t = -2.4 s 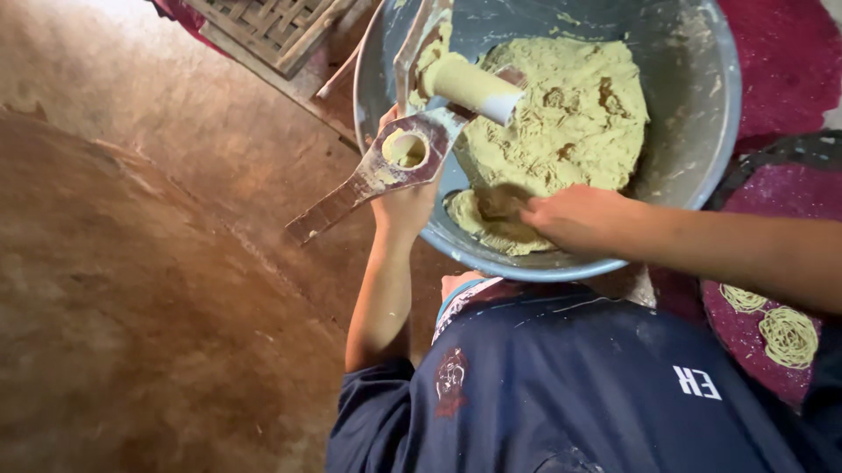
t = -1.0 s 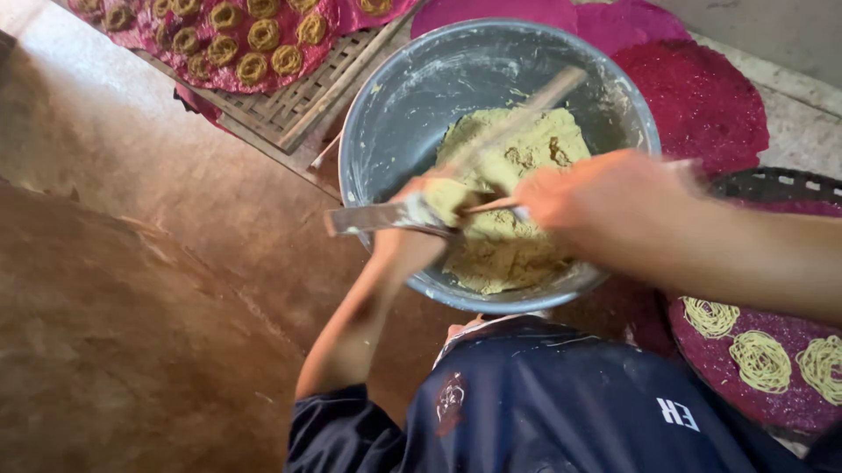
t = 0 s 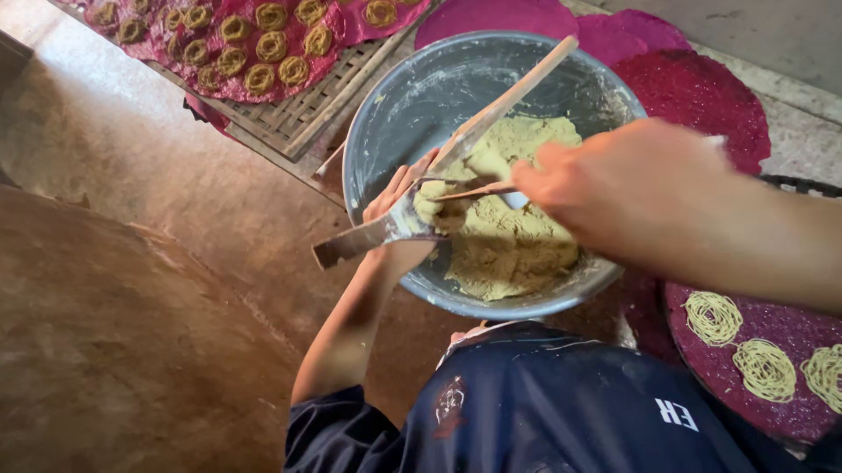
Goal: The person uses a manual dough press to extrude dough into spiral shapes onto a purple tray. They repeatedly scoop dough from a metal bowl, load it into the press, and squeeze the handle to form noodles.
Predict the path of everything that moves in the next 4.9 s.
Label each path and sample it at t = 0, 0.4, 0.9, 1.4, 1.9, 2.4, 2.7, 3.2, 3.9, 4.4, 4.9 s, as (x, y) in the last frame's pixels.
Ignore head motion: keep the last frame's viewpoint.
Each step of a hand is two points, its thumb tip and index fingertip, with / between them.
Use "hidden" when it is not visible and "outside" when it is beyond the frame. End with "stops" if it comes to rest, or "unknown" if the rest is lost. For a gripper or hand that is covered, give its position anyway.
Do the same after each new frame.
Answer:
wooden dough press: (428, 200) (394, 169) (412, 149) (412, 131) (621, 263) (715, 278) (794, 324) (768, 314) (737, 272) (730, 261) (730, 246)
dough-covered knife: (487, 191) (482, 169) (492, 170) (435, 190) stops
black woven tray with purple liner: (770, 309) (770, 309) (770, 309) (770, 309) (770, 309) (770, 309) (702, 265) (710, 274) stops
left hand: (456, 211)/(445, 153) (430, 184)/(403, 144) (437, 175)/(379, 117) (431, 180)/(427, 147) (623, 304)/(625, 274) (704, 298)/(719, 275) (643, 202)/(634, 162) (599, 279)/(587, 248) (688, 177)/(702, 164) (672, 158)/(689, 162) (677, 141)/(695, 147)
right hand: (573, 200)/(552, 191) (569, 193)/(529, 163) (511, 200)/(493, 168) (523, 209)/(511, 154) (718, 323)/(743, 287) (738, 371)/(731, 301) (747, 404)/(752, 366) (785, 401)/(750, 372) (791, 332)/(738, 361) (764, 312)/(736, 351) (761, 303)/(736, 334)

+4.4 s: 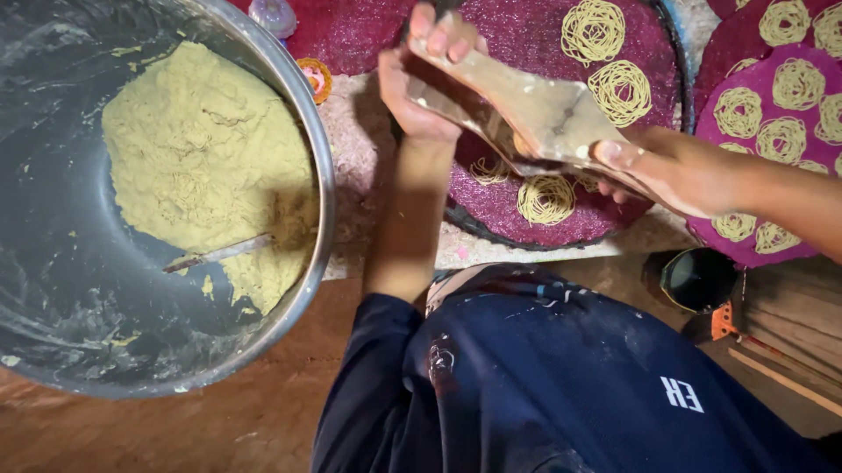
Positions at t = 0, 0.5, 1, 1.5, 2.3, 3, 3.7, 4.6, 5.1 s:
wooden dough press: (539, 125) (527, 118) (524, 99) (553, 79) (591, 88) (608, 59) (617, 50) (713, 56) (747, 70)
left hand: (394, 52)/(417, 39) (376, 36)/(403, 28) (381, 14)/(412, 7) (455, 166)/(456, 124) outside/(497, 0) outside (524, 3)/(552, 25) (512, 123)/(531, 107) (554, 114)/(553, 107)
right hand: (601, 150)/(599, 188) (592, 149)/(589, 179) (593, 134)/(585, 156) (603, 122)/(584, 136) (648, 113)/(635, 148) (662, 86)/(651, 124) (671, 80)/(658, 109) (769, 133)/(697, 121) (787, 156)/(718, 152)

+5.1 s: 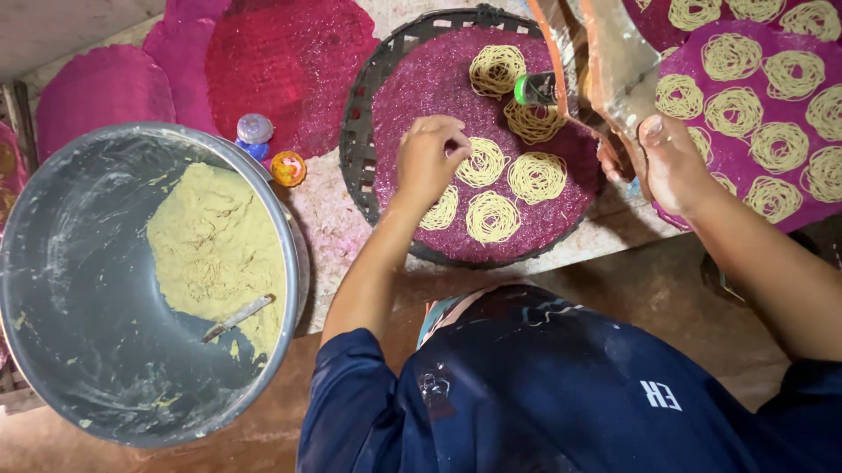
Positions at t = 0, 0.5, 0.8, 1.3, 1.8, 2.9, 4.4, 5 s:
wooden dough press: (599, 72) (490, 96) (460, 77) (461, 69) (463, 59) (380, 46) (103, 448) (85, 459)
dough-covered knife: (238, 318) (238, 318) (238, 318) (238, 318) (238, 318) (238, 318) (259, 324) hidden
left hand: (469, 148)/(468, 142) (347, 33)/(382, 44) (320, 37)/(357, 51) (322, 29)/(356, 42) (333, 26)/(361, 36) (383, 125)/(360, 65) (138, 426)/(63, 445) (119, 427)/(38, 452)
right hand: (656, 130)/(615, 142) (547, 97)/(560, 145) (507, 77)/(522, 102) (506, 64)/(518, 86) (510, 51)/(532, 80) (467, 95)/(456, 47) (254, 341)/(230, 325) (316, 314)/(305, 316)

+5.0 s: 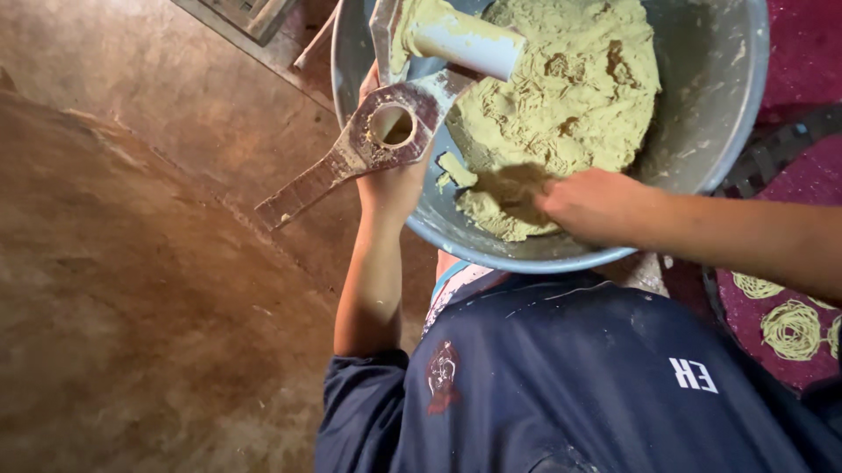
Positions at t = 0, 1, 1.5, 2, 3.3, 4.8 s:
wooden dough press: (395, 105) (474, 162) (405, 120) (622, 206) outside (807, 223)
dough-covered knife: hidden (558, 150) (535, 141) hidden (457, 100) (457, 100)
black woven tray with purple liner: (796, 256) (796, 256) (796, 256) (796, 256) (743, 238) outside
left hand: (437, 116)/(388, 58) (512, 187)/(503, 122) (445, 144)/(439, 108) (581, 263)/(607, 228) (672, 142)/(675, 131) (787, 76)/(807, 88)
right hand: (571, 216)/(546, 204) (678, 175)/(650, 165) (632, 186)/(623, 168) (814, 155)/(749, 57) outside (832, 280)/(787, 308)

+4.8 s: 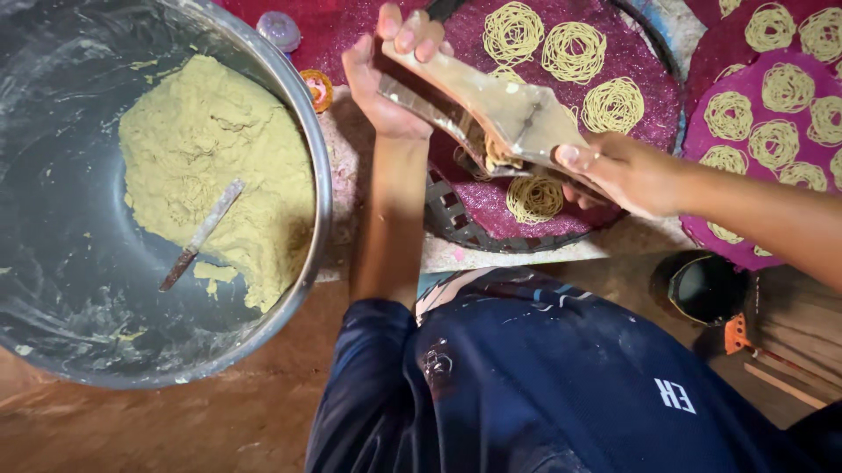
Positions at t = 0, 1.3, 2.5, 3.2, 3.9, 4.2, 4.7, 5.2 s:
wooden dough press: (510, 129) (576, 60) (492, 131) (493, 100) (503, 81) (515, 58) (495, 72) (454, 53)
left hand: (369, 37)/(391, 36) (489, 182)/(480, 129) (355, 69)/(386, 82) (334, 35)/(372, 49) (413, 65)/(454, 68) (445, 140)/(438, 88) outside outside/(341, 21)
right hand: (574, 149)/(574, 181) (628, 113)/(591, 121) (543, 133)/(558, 168) (548, 107)/(570, 150) (550, 94)/(552, 111) (563, 82)/(566, 106) (548, 70)/(550, 117) (504, 59)/(507, 73)

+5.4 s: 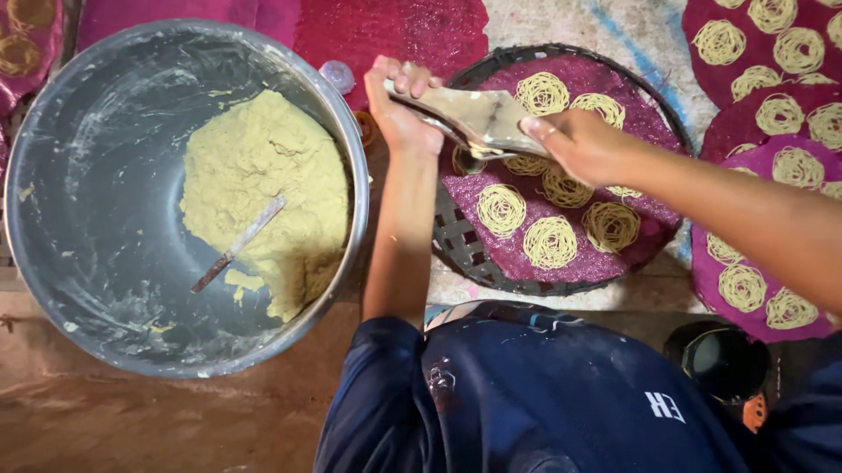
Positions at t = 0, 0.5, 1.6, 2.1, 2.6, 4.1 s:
wooden dough press: (484, 121) (494, 116) (518, 80) (396, 457) (279, 385) (191, 332)
dough-covered knife: (238, 244) (238, 244) (238, 244) (238, 244) (238, 244) (290, 162)
left hand: (382, 63)/(394, 82) (386, 61)/(394, 84) (463, 203)/(449, 156) (414, 465)/(416, 413) (240, 426)/(259, 379) (239, 356)/(226, 328)
right hand: (531, 123)/(535, 139) (536, 118)/(539, 134) (561, 134)/(545, 119) (479, 457)/(428, 387) (410, 290)/(383, 288) (342, 217)/(254, 221)

